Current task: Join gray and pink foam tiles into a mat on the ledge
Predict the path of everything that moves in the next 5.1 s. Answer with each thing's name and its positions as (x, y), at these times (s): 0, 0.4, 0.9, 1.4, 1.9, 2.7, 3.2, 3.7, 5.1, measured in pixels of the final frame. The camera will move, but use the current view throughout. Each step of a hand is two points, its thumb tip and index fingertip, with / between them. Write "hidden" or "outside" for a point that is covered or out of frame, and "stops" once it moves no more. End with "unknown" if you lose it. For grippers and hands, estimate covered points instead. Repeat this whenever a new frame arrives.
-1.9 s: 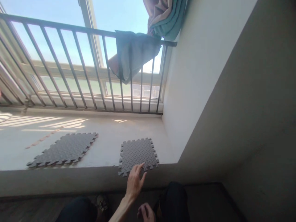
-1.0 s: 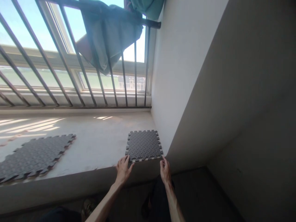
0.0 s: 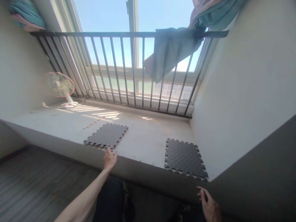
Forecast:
gray foam tile: (107, 135) (106, 135) (135, 143) (148, 154) (151, 147) stops
left hand: (116, 150)/(112, 146) (114, 146)/(112, 146) (146, 154)/(143, 155) (129, 163)/(124, 161) (136, 154)/(132, 150) (136, 155)/(133, 150) (135, 155)/(133, 151) (134, 157)/(131, 152) (158, 166)/(159, 153)
right hand: (201, 191)/(198, 189) (196, 190)/(194, 188) (174, 177)/(170, 174) (163, 170)/(166, 164) (166, 161)/(169, 156) (170, 170)/(170, 160) (176, 171)/(173, 162) (174, 171)/(173, 161) (160, 144)/(162, 138)

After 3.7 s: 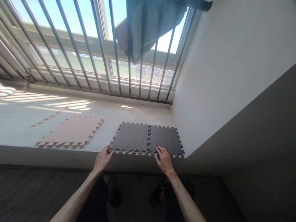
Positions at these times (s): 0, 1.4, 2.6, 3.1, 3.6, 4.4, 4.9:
pink foam tile: (73, 131) (73, 131) (72, 130) (72, 129) (129, 137) (160, 122) (162, 121)
left hand: (113, 150)/(109, 145) (141, 155)/(141, 142) (82, 144)/(77, 143) (81, 137)/(76, 140) (135, 156)/(133, 151) (148, 129)/(145, 126) (155, 134)/(154, 129)
right hand: (156, 156)/(155, 147) (142, 133)/(144, 127) (144, 163)/(141, 156) (140, 200)/(135, 202) (144, 141)/(145, 139) (173, 129)/(173, 128) (169, 135)/(173, 132)

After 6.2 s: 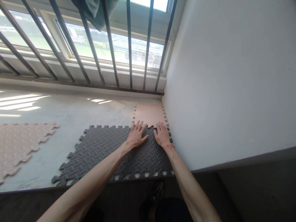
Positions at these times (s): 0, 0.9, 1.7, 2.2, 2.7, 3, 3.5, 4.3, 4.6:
pink foam tile: (16, 147) (16, 147) (21, 146) (22, 159) (52, 162) (96, 141) (118, 117) (120, 114) (119, 114)
left hand: (148, 135)/(146, 124) (144, 143)/(140, 131) outside outside outside (34, 189)/(30, 187) (87, 129)/(82, 128) (97, 124)/(91, 123) (96, 125)/(90, 120)
right hand: (155, 131)/(157, 124) (153, 141)/(158, 132) (129, 190)/(122, 184) (33, 199)/(46, 184) (39, 187)/(63, 163) (103, 161)/(114, 146) (129, 126)/(134, 118) (131, 127)/(131, 122) (130, 128)/(129, 123)

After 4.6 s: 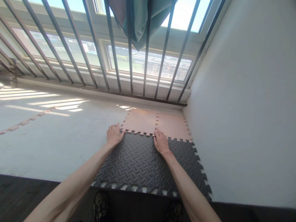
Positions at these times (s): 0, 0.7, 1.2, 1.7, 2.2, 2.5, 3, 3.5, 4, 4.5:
left hand: (125, 130)/(120, 125) (125, 127)/(121, 125) (124, 130)/(119, 127) (135, 142)/(136, 131) (137, 142)/(138, 132) (129, 132)/(122, 126) (129, 133)/(127, 127) stops
right hand: (155, 138)/(154, 132) (154, 139)/(151, 134) (152, 142)/(150, 136) (145, 140)/(146, 132) (143, 138)/(150, 129) (154, 137)/(158, 130) (155, 135)/(156, 131) (146, 137)/(152, 130) (144, 139)/(153, 131) (145, 133)/(155, 127)

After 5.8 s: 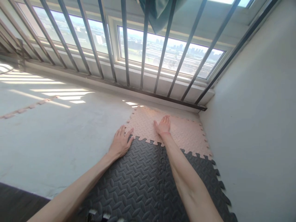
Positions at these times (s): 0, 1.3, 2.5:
left hand: (133, 137)/(133, 129) (135, 182)/(127, 162) outside/(130, 218)
right hand: (156, 120)/(165, 116) (157, 195)/(167, 174) (155, 154)/(162, 144)

